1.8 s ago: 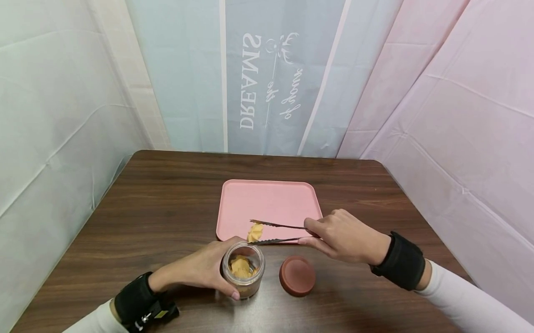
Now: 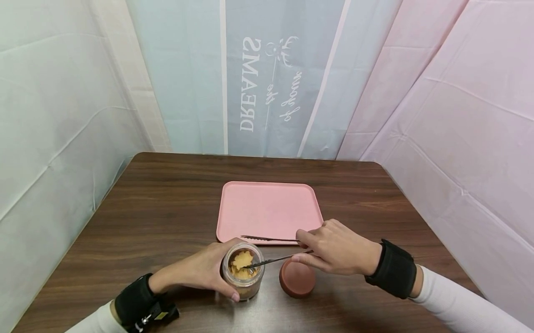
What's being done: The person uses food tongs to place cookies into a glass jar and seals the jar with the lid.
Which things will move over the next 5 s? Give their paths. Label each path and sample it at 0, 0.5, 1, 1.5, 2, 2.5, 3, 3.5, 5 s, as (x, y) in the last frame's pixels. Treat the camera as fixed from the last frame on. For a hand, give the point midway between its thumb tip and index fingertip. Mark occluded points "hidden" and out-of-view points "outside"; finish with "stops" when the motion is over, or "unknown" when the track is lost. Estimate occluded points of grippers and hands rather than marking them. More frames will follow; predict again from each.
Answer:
metal food tongs: (290, 250) (292, 245) (297, 237) (302, 228) (307, 221) (310, 216) (314, 213) stops
right hand: (307, 258) (309, 253) (311, 246) (316, 238) (321, 231) (327, 227) (331, 224) (333, 224) (328, 222)

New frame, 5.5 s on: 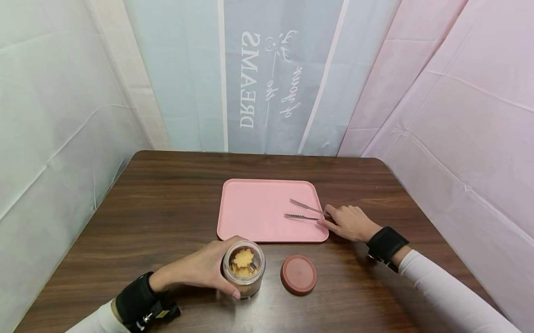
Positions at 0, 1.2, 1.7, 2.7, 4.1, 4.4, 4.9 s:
round reddish-brown jar lid: (299, 275) (299, 275) (299, 275) (299, 275) (296, 273) (294, 270) (294, 248)
right hand: (330, 222) (333, 213) (322, 221) (297, 267) (296, 284) (295, 281) (295, 257)

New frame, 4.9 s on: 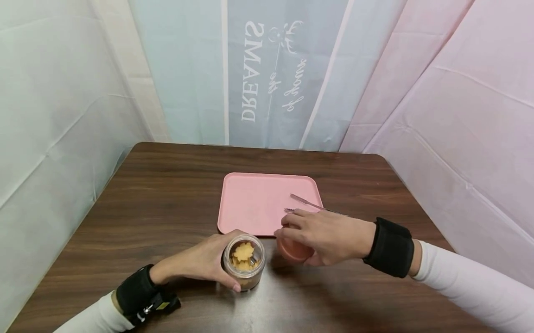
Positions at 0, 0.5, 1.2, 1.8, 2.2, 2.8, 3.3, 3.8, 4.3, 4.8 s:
round reddish-brown jar lid: (295, 244) (279, 239) (248, 252) stops
right hand: (297, 253) (277, 250) (248, 265) (242, 266) (239, 264) (251, 271) (243, 268) (243, 269) (248, 272) (248, 270)

